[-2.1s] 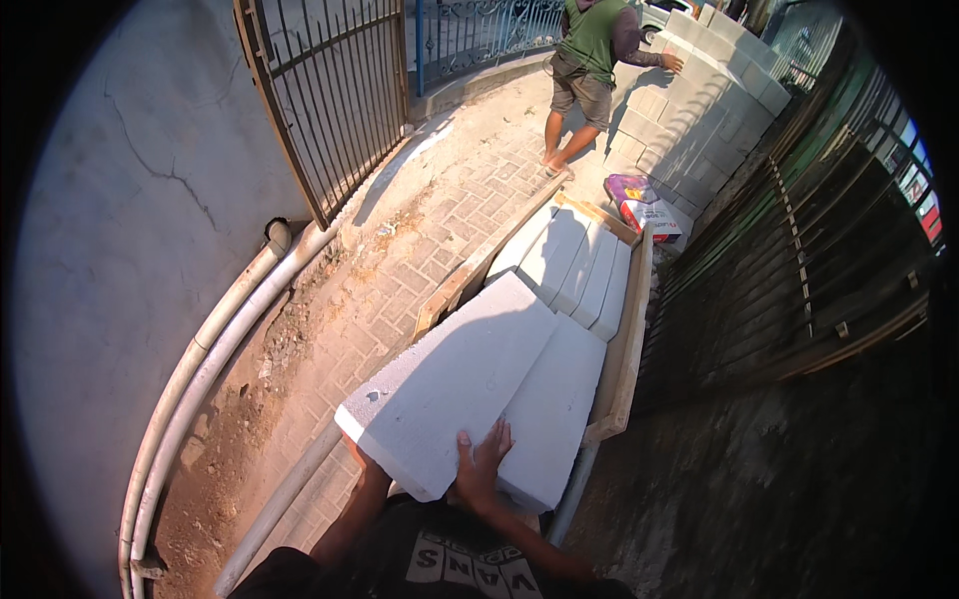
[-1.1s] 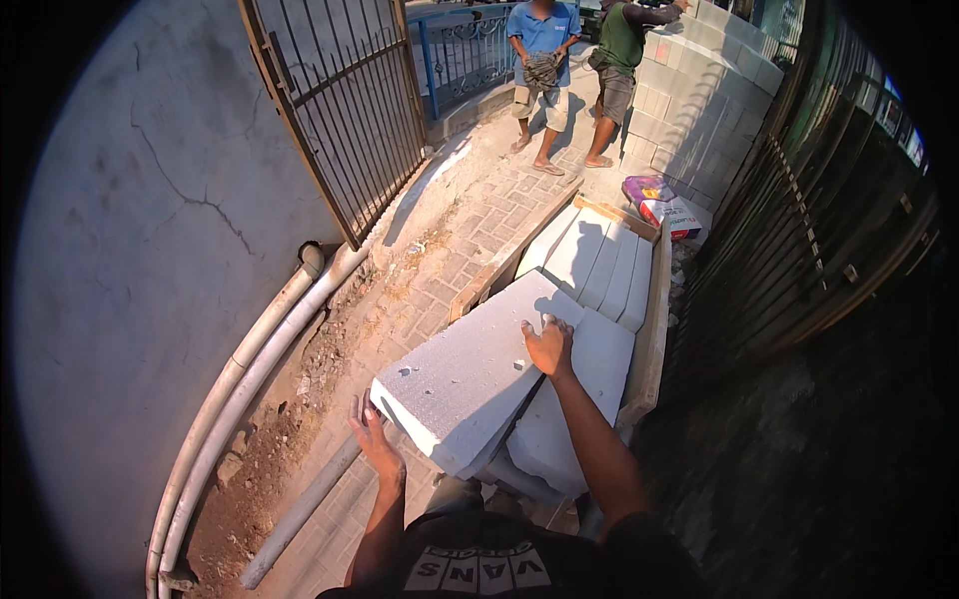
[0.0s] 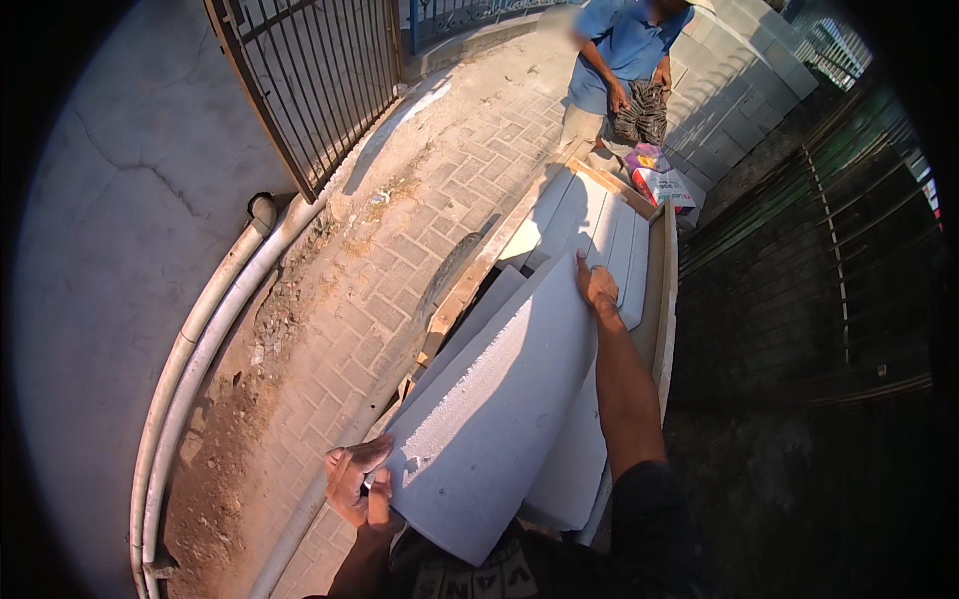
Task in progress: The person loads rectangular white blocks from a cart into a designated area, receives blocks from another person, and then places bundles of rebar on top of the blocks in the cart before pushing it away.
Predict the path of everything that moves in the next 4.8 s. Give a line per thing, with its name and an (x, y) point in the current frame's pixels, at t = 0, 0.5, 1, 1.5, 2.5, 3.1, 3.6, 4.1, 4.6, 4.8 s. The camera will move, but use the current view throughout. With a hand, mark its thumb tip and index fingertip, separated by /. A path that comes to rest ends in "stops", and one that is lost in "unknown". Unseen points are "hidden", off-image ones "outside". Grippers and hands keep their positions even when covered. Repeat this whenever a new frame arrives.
white rectangular block: (491, 412) (543, 435) (574, 426) (577, 412) (575, 414) (570, 423) stops
white rectangular block: (465, 337) (465, 337) (465, 337) (503, 393) (487, 393) (466, 417) stops
bundle of rebar stirrups: (640, 112) (640, 112) (640, 112) (640, 112) (640, 112) (547, 259) (555, 264) (496, 367) (505, 380) (510, 378)
left hand: (384, 471)/(385, 447) (472, 516)/(469, 496) (530, 534)/(513, 494) (438, 463)/(392, 432) (472, 454)/(467, 435) (477, 468)/(470, 458) (483, 478)/(474, 464) (442, 493)/(407, 444) (472, 409)/(453, 375) (452, 390)/(454, 378)
right hand: (578, 252)/(592, 274) (609, 291)/(621, 310) (582, 302)/(594, 302) (503, 459)/(515, 412) (529, 437)/(547, 401) (560, 254)/(567, 244) (554, 265)/(569, 268) (509, 373)/(517, 354) (498, 377)/(536, 330) (500, 343)/(523, 322)

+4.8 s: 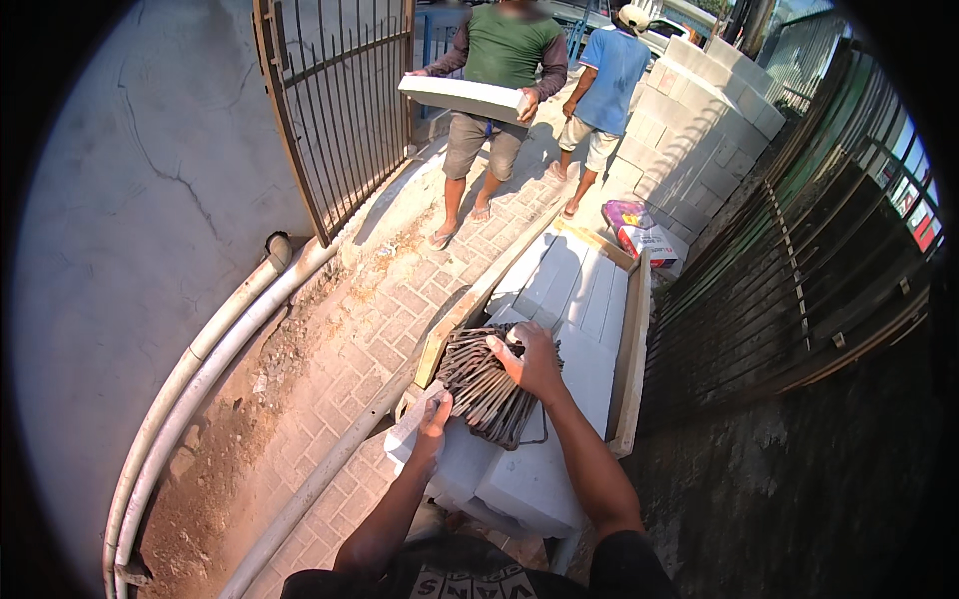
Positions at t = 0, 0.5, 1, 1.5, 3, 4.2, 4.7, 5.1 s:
white rectangular block: (466, 97) (466, 97) (466, 97) (466, 97) (467, 386) (449, 407) (453, 418) (453, 418)
bundle of rebar stirrups: (494, 380) (540, 398) (583, 443) (584, 453) (640, 460) (571, 403) (574, 385) (578, 370)
left hand: (446, 394)/(448, 391) (427, 433)/(411, 415) (422, 434)/(387, 412) (379, 437)/(339, 423) (389, 420)/(377, 418) (375, 422)/(366, 412) (327, 448)/(315, 442) (349, 450)/(334, 459)
right hand: (486, 348)/(506, 336) (572, 367)/(594, 396) (640, 477)/(652, 504) (646, 476)/(652, 501) (550, 406)/(575, 434) (493, 348)/(524, 310) (540, 366)/(568, 336) (589, 396)/(607, 374)

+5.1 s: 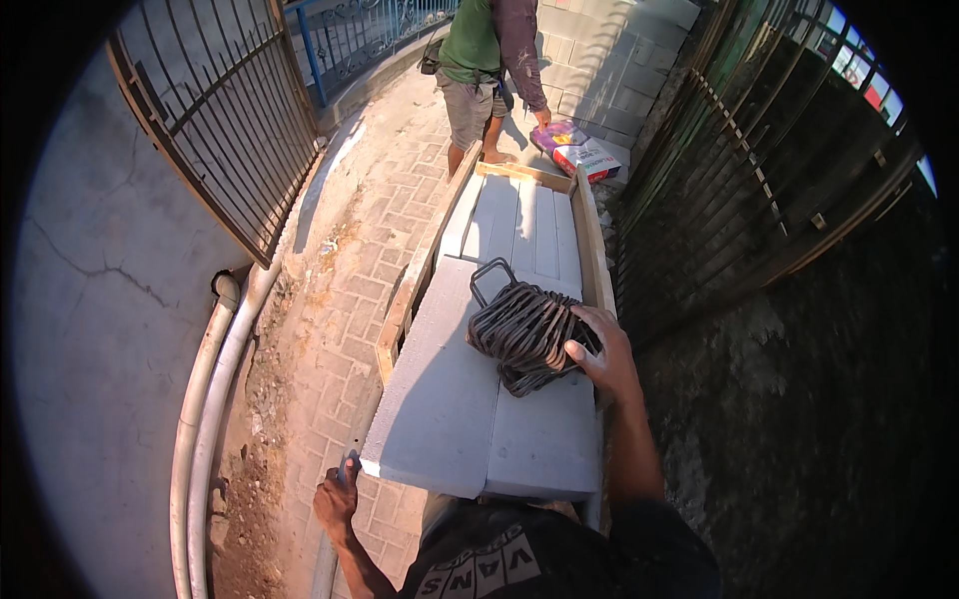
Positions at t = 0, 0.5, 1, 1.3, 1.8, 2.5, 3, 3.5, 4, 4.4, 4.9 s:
bundle of rebar stirrups: (529, 332) (497, 320) (494, 317) (481, 398) stops
wooden handcart with metal handles: (502, 307) (502, 307) (502, 307) (499, 300) (500, 307) (500, 314) (498, 341) (494, 356) (487, 343) (484, 355) (487, 389)
left hand: (348, 465)/(338, 477) (348, 466)/(338, 481) (349, 464)/(339, 480) (348, 463)/(338, 476) (346, 564)/(322, 557) (349, 585)/(334, 587) (366, 582)/(350, 583) (372, 585)/(357, 587) (369, 582)/(356, 586) (361, 581)/(347, 589) outside
right hand: (560, 343)/(574, 311) (449, 336)/(483, 301) (437, 360)/(466, 308) (474, 393)/(506, 339) (597, 469)/(636, 441) (581, 554)/(608, 547) outside/(571, 594) (538, 597)/(563, 589) (546, 586)/(563, 574) outside/(549, 596) outside

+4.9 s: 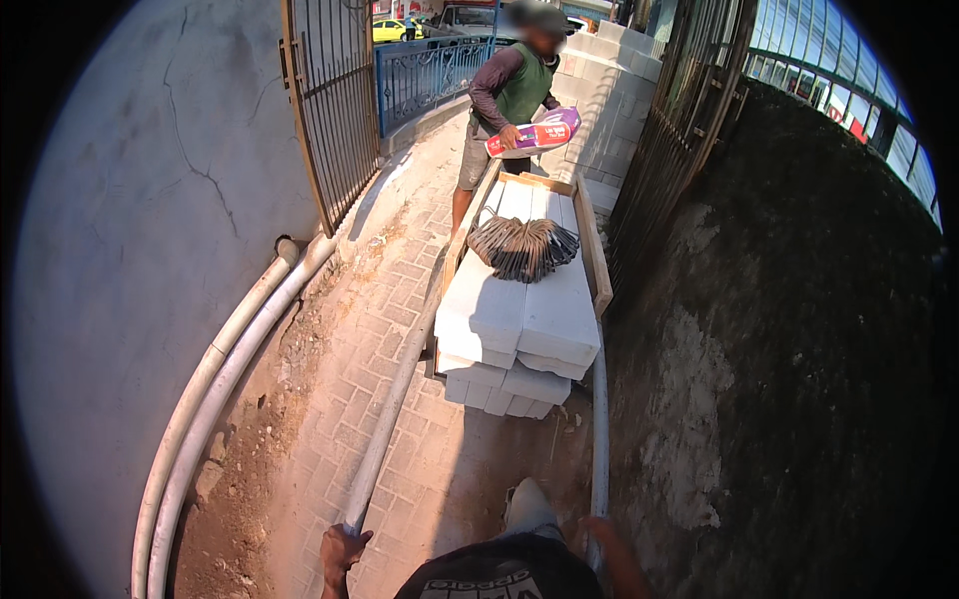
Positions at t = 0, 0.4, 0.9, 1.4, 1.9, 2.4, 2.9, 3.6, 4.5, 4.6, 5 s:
wooden handcart with metal handles: (523, 285) (516, 288) (520, 291) (524, 304) (517, 311) (515, 313) (511, 314) (466, 344) (411, 516) (408, 513) (398, 522)
left hand: (371, 533)/(353, 540) (372, 544)/(354, 550) (375, 540)/(358, 546) (364, 560)/(344, 564) (365, 565)/(344, 568) (362, 561)/(351, 562) (368, 564)/(360, 567) (366, 564)/(359, 561) (385, 576)/(377, 576) (382, 574)/(371, 575) outside
right hand: (584, 519)/(583, 523) (579, 531)/(577, 533) (583, 529)/(578, 531) (581, 550)/(579, 547) (575, 541)/(597, 543) (580, 540)/(608, 528) (592, 531)/(614, 529) (525, 474)/(545, 458) (409, 552)/(405, 541) (408, 549)/(403, 538) (397, 542)/(394, 525)

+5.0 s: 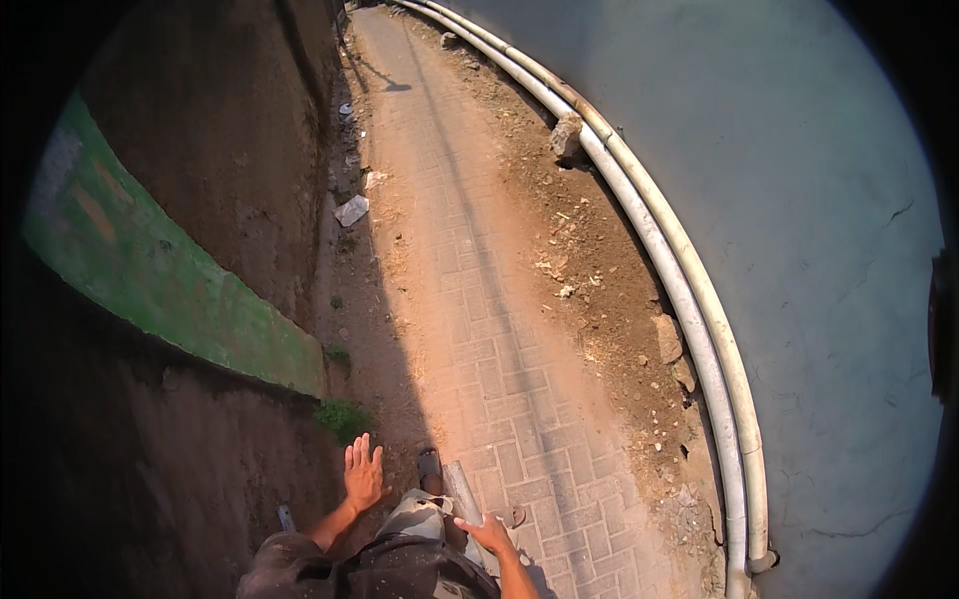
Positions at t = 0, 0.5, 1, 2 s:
wooden handcart with metal handles: (477, 524) outside outside outside
left hand: (386, 484)/(375, 453) (374, 414)/(354, 396) (452, 375)/(439, 366) (433, 374)/(428, 381)
right hand: (457, 525)/(476, 524) (447, 516)/(464, 520) (434, 539)/(451, 534) (541, 514)/(547, 525)

